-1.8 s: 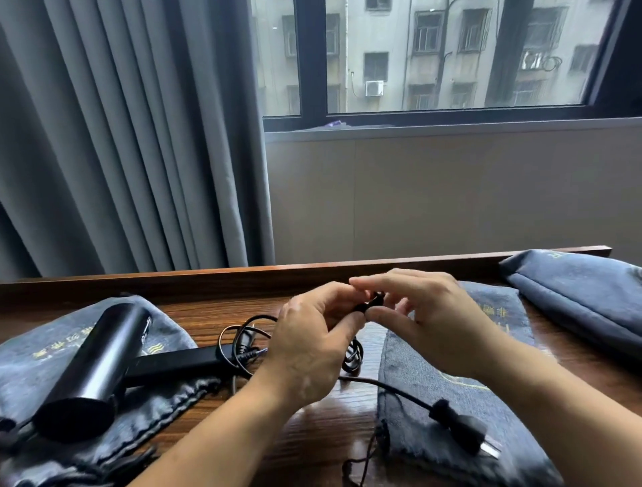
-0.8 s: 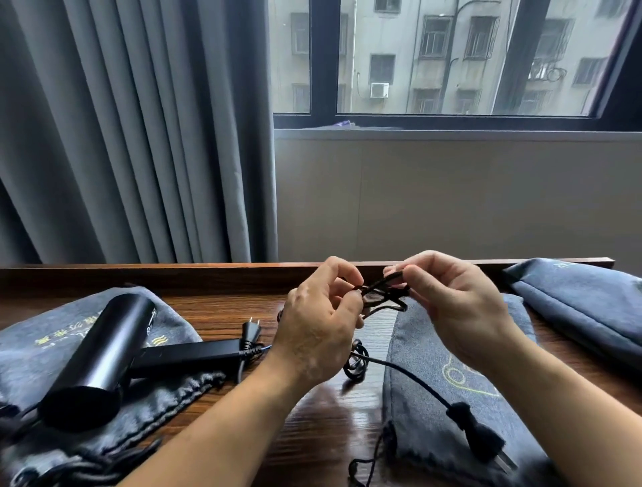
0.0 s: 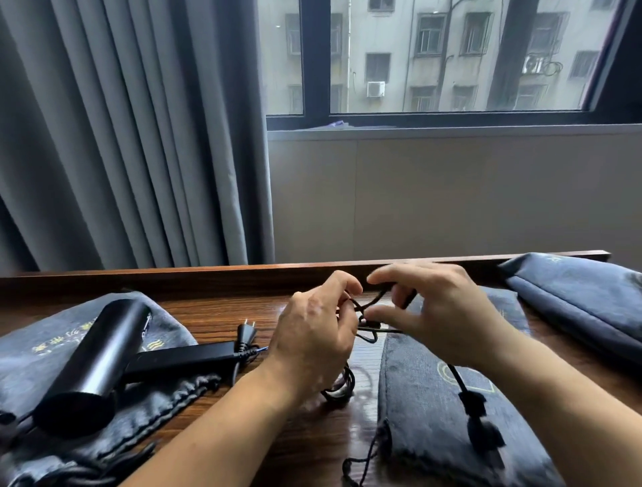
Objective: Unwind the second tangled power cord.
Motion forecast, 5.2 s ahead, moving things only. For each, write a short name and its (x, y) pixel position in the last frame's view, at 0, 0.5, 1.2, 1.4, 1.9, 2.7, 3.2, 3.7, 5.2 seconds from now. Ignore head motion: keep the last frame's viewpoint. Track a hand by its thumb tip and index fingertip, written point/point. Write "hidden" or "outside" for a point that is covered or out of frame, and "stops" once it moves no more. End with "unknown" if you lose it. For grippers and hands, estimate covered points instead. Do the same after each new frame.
black hair dryer power cord: (363, 326) (361, 328) (358, 332) (359, 336) (357, 328) (347, 337) (354, 317) (352, 311) (357, 298)
left hand: (351, 297)/(362, 292) (345, 299)/(356, 297) (338, 303)/(348, 299) (341, 310)/(349, 303) (347, 303)/(353, 289) (346, 292)/(351, 277) (321, 295)/(337, 288) (321, 305)/(336, 305) (284, 302)/(302, 292)
right hand: (366, 308)/(369, 285) (422, 281)/(401, 271) (409, 306)/(385, 265) (415, 306)/(368, 244) (406, 268)/(402, 285) (353, 312)/(360, 314) (429, 261)/(421, 279) (384, 311)/(370, 313) (544, 214)/(536, 215)

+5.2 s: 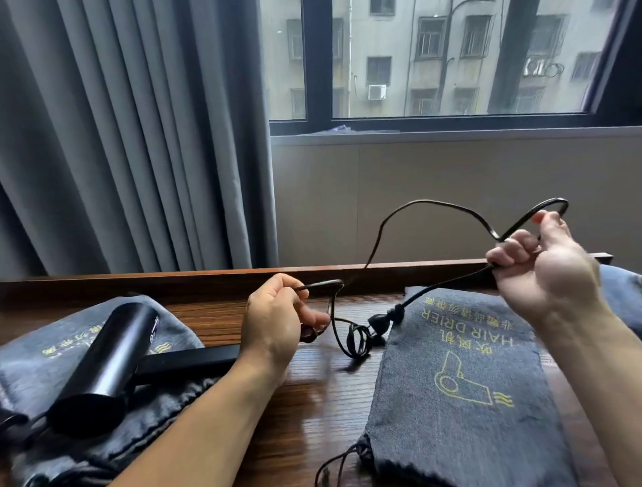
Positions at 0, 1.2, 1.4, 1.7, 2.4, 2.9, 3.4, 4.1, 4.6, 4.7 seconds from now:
black hair dryer power cord: (361, 301) (362, 340) (366, 321) (368, 325) (362, 338) (358, 339) (355, 345) (369, 352) (366, 343) (348, 319)
left hand: (289, 305)/(307, 296) (373, 366)/(368, 323) (367, 316)/(365, 299) (361, 306)/(368, 291) (349, 290)/(357, 299) (335, 281)/(351, 287) (326, 282)/(344, 282) (350, 296)/(374, 282) (345, 268)/(330, 281) (303, 250)/(298, 265)
right hand: (545, 218)/(538, 219) (366, 324)/(374, 320) (381, 296)/(386, 303) (386, 297)/(377, 294) (359, 315)/(357, 303) (356, 307)/(374, 308) (357, 303)/(376, 304) (365, 304)/(379, 297) (362, 314)/(378, 304) (357, 317)/(375, 311)

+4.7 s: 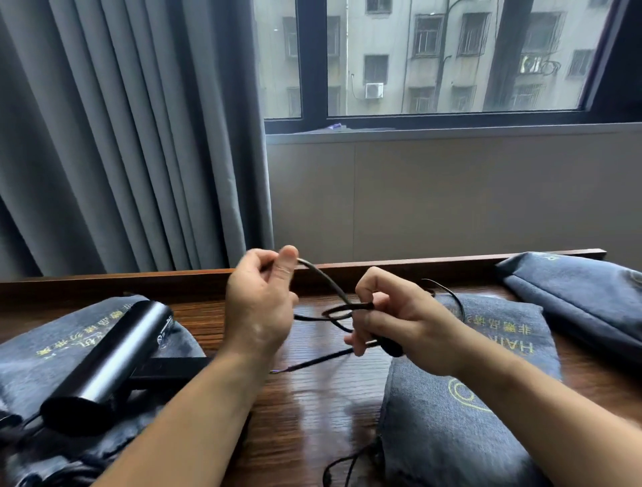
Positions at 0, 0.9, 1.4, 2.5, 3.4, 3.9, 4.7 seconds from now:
black hair dryer power cord: (341, 316) (323, 318) (367, 320) (364, 323) (365, 310) (356, 315) (359, 305)
left hand: (295, 248)/(291, 263) (283, 288)/(266, 306) (333, 289)/(324, 302) (365, 321)/(343, 319) (344, 308)/(329, 315) (346, 308)/(333, 314) (343, 308)/(333, 309)
right hand: (350, 314)/(368, 308) (332, 305)/(346, 301) (369, 234)/(382, 287) (359, 330)/(341, 303) (389, 305)/(402, 307) (351, 335)/(343, 319) (398, 313)/(382, 280)

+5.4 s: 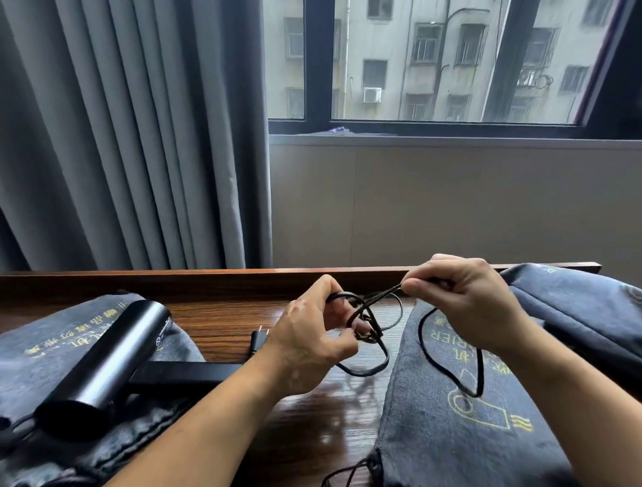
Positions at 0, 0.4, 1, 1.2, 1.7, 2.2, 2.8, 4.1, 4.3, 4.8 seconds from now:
black hair dryer power cord: (371, 321) (375, 317) (383, 329) (379, 326) (367, 342) (383, 332) (375, 347) (365, 342) (366, 335) (367, 335)
left hand: (346, 325)/(341, 314) (353, 330)/(342, 310) (370, 317)/(349, 316) (360, 320)/(341, 322) (355, 317)/(339, 323) (360, 318)/(356, 318) (358, 330)/(349, 322) (363, 338)/(350, 322) (362, 331)/(339, 318) (338, 327)/(336, 314)
right hand: (404, 284)/(400, 288) (425, 284)/(418, 286) (445, 273)/(436, 274) (471, 263)/(466, 265) (363, 337)/(362, 322) (425, 280)/(424, 282) (359, 323)/(375, 335) (370, 315)/(365, 328) (391, 300)/(389, 315) (411, 289)/(414, 303)

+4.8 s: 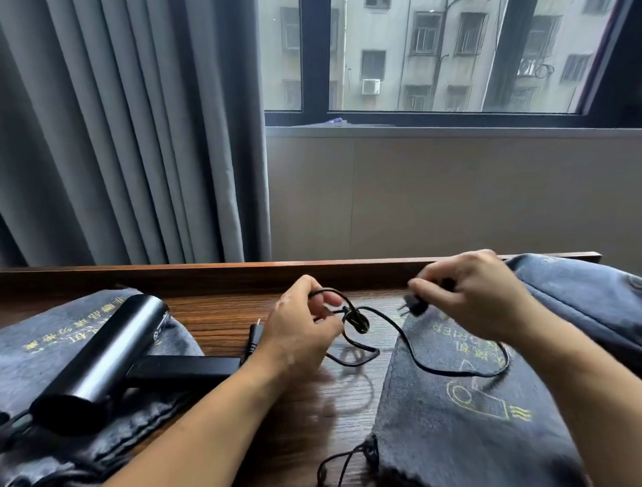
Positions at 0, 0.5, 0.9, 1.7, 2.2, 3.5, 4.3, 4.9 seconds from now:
black hair dryer power cord: (366, 326) (375, 343) (362, 325) (355, 300) (355, 289) (348, 324) (345, 321) (343, 319)
left hand: (337, 319)/(335, 306) (350, 318)/(356, 322) (342, 313)/(345, 299) (329, 283)/(333, 272) (325, 279)/(333, 266) (309, 281)/(333, 264) (309, 301)/(330, 278) (308, 250)/(271, 283)
right hand: (409, 280)/(412, 294) (394, 335)/(373, 296) (371, 300)/(361, 301) (371, 311)/(361, 289) (374, 286)/(370, 284) (349, 318)/(360, 313) (355, 323)/(375, 310) (355, 310)/(378, 303)

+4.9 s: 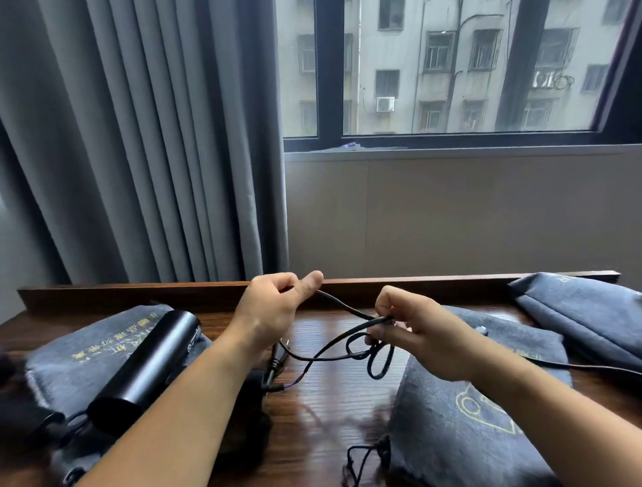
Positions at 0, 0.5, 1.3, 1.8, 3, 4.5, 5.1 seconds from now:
black hair dryer power cord: (356, 336) (336, 334) (351, 361) (347, 360) (329, 354) (319, 364) (329, 357)
left hand: (325, 272)/(291, 303) (320, 307)/(341, 299) (341, 327)/(352, 321) (286, 318)/(314, 286) (256, 281)/(246, 296) (301, 272)/(300, 281) (435, 419)/(427, 415)
right hand: (367, 328)/(389, 322) (341, 308)/(349, 304) (341, 318)/(364, 319) (361, 333)/(367, 330) (352, 337)/(382, 332) (361, 342)/(394, 335) (377, 326)/(386, 320)

